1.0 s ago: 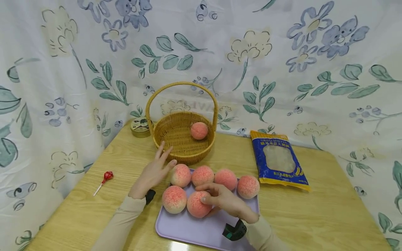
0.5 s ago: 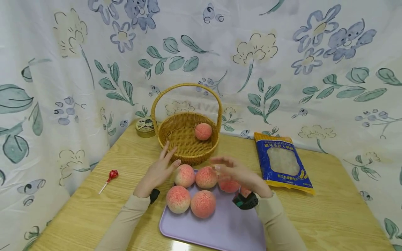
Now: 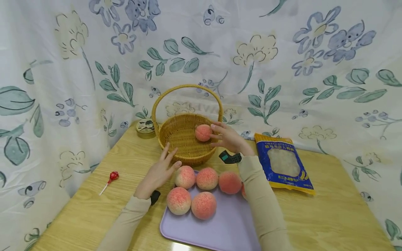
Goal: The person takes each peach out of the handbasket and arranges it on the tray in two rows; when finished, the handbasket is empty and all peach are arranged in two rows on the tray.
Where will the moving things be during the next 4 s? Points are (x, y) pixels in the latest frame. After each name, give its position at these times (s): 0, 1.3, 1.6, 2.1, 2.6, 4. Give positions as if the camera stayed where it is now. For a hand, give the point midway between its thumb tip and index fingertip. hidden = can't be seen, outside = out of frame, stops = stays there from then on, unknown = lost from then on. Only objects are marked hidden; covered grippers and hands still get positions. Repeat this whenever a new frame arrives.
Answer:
pink peach: (203, 132) (203, 132) (199, 132) (192, 141) (192, 139) (222, 161)
right hand: (208, 124) (191, 123) (188, 127) (185, 136) (186, 133) (215, 153)

